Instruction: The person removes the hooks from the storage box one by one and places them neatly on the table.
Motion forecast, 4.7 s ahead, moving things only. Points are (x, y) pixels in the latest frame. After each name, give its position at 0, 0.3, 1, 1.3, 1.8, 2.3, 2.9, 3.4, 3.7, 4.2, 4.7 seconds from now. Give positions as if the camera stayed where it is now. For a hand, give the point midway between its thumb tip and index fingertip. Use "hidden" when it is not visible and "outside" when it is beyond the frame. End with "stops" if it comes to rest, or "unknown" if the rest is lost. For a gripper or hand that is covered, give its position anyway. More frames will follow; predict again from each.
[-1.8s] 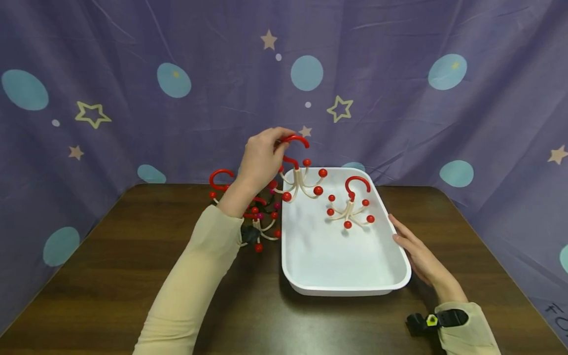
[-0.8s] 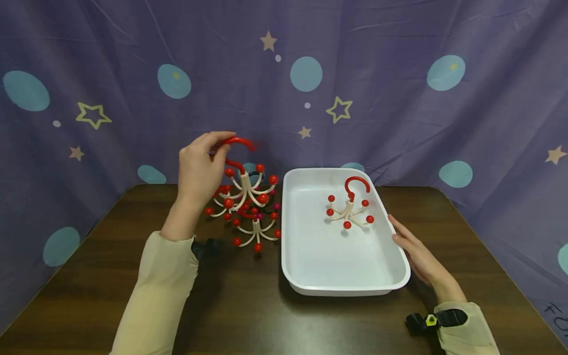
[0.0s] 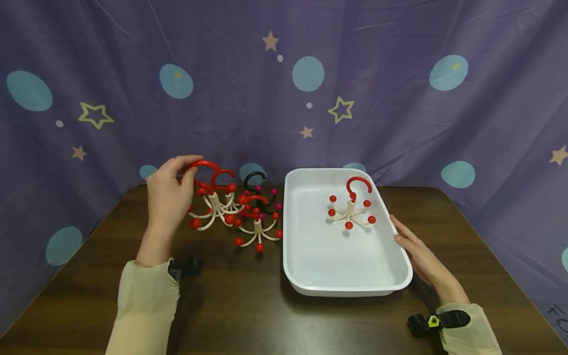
cream multi-prong hanger with red hook and ball tips: (214, 197) (211, 206) (211, 212) (214, 217) (216, 219) stops
left hand: (192, 162) (191, 174) (190, 186) (193, 190) (195, 193) (199, 196) (210, 189) (251, 177) (276, 175) (304, 172) (333, 170)

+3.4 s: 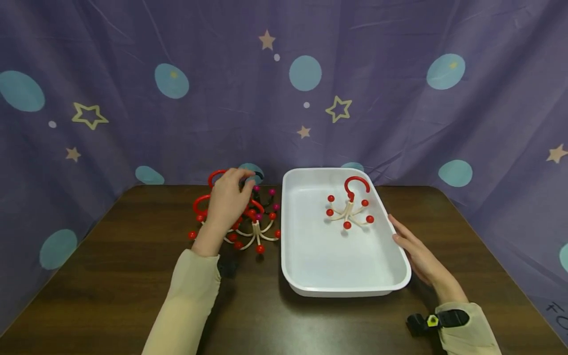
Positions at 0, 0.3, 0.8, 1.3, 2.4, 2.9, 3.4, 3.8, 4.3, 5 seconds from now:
cream multi-prong hanger with red hook and ball tips: (350, 204) (350, 204) (350, 204) (350, 204) (348, 205) (346, 206) (345, 206) (342, 206) (331, 209) (313, 216)
left hand: (248, 178) (273, 176) (302, 172) (332, 170) (350, 181) (345, 185) (342, 179) (340, 176) (329, 176) (307, 184)

